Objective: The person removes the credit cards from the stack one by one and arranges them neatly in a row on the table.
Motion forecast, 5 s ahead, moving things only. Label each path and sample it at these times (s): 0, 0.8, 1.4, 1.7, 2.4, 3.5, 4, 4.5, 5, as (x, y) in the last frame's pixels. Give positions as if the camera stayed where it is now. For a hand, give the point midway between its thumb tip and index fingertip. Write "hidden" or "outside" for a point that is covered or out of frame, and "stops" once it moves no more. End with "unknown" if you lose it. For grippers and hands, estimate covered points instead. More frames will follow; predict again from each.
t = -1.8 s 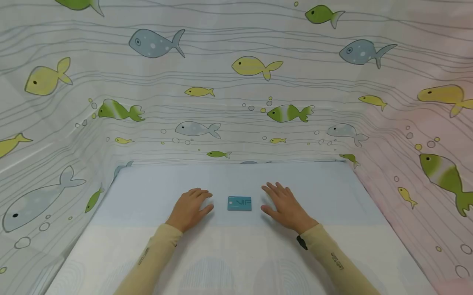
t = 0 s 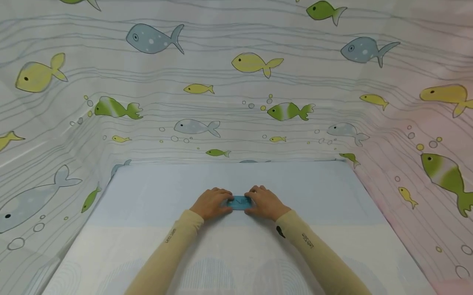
blue VIP card: (239, 202) (239, 202) (237, 200) (234, 202) (226, 209) (196, 222) (180, 223) (170, 224) (158, 225)
left hand: (228, 205) (228, 202) (225, 201) (222, 204) (213, 212) (183, 225) (168, 226) (156, 227) (145, 228)
right hand: (241, 204) (240, 204) (238, 204) (236, 206) (228, 212) (200, 225) (185, 226) (173, 226) (162, 227)

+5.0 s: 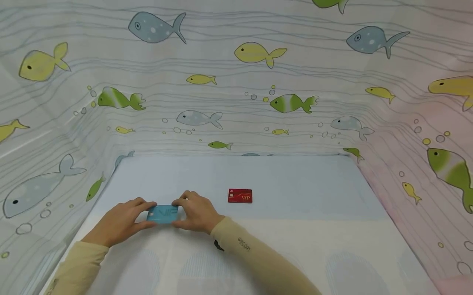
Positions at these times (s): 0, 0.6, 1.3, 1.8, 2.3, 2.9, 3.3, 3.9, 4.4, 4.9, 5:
blue VIP card: (163, 214) (153, 221) (152, 227) stops
left hand: (150, 217) (140, 224) (140, 230) (142, 230) (141, 231) (141, 232) (144, 225) (160, 217) (170, 211) (183, 207) (187, 205)
right hand: (167, 216) (157, 224) (156, 229) (157, 229) (157, 228) (158, 228) (161, 225) (179, 215) (196, 202) (211, 196) (215, 193)

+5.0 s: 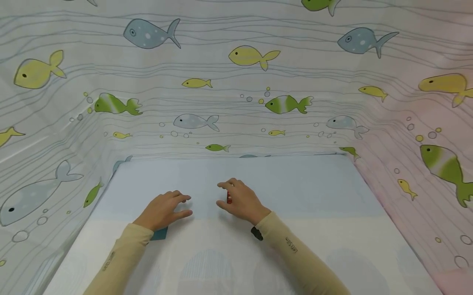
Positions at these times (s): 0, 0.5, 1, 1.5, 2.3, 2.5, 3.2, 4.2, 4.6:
left hand: (185, 208) (197, 202) (209, 199) (222, 197) (227, 198) stops
right hand: (212, 195) (225, 192) (233, 195) (240, 196) (241, 199) stops

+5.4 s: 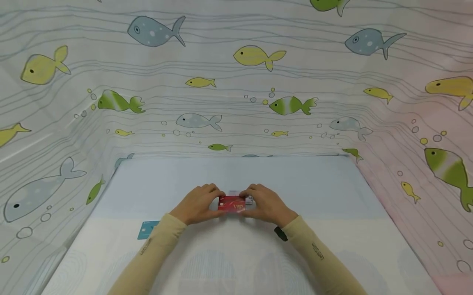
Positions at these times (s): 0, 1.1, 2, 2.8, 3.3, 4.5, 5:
dark red VIP card: (231, 204) (218, 211) (199, 212) (191, 218) (187, 224) (186, 227) (186, 228)
left hand: (220, 206) (205, 214) (186, 216) (177, 220) (174, 227) unknown
right hand: (235, 207) (222, 216) (203, 214) (193, 220) (189, 227) stops

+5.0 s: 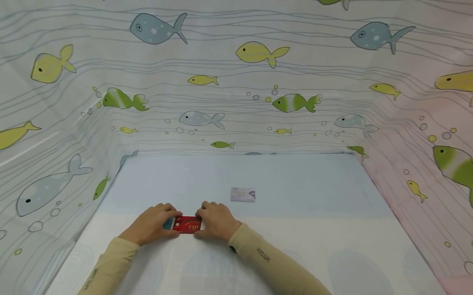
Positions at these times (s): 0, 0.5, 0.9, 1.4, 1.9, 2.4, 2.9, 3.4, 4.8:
left hand: (175, 226) (176, 226) (179, 222) (186, 218) (202, 209) (217, 203) (228, 197) (231, 195) (232, 195)
right hand: (190, 227) (192, 227) (194, 224) (213, 213) (233, 202) (244, 198) stops

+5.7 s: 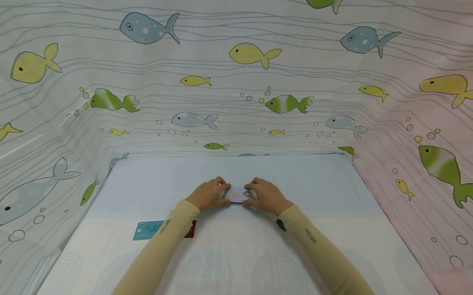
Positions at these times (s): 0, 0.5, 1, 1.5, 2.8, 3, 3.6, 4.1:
pale lilac card: (237, 194) (234, 197) (228, 204) (221, 210) (211, 223) stops
left hand: (226, 195) (222, 199) (215, 205) (209, 212) (199, 225) stops
right hand: (240, 197) (236, 200) (232, 205) (226, 213) (215, 226) stops

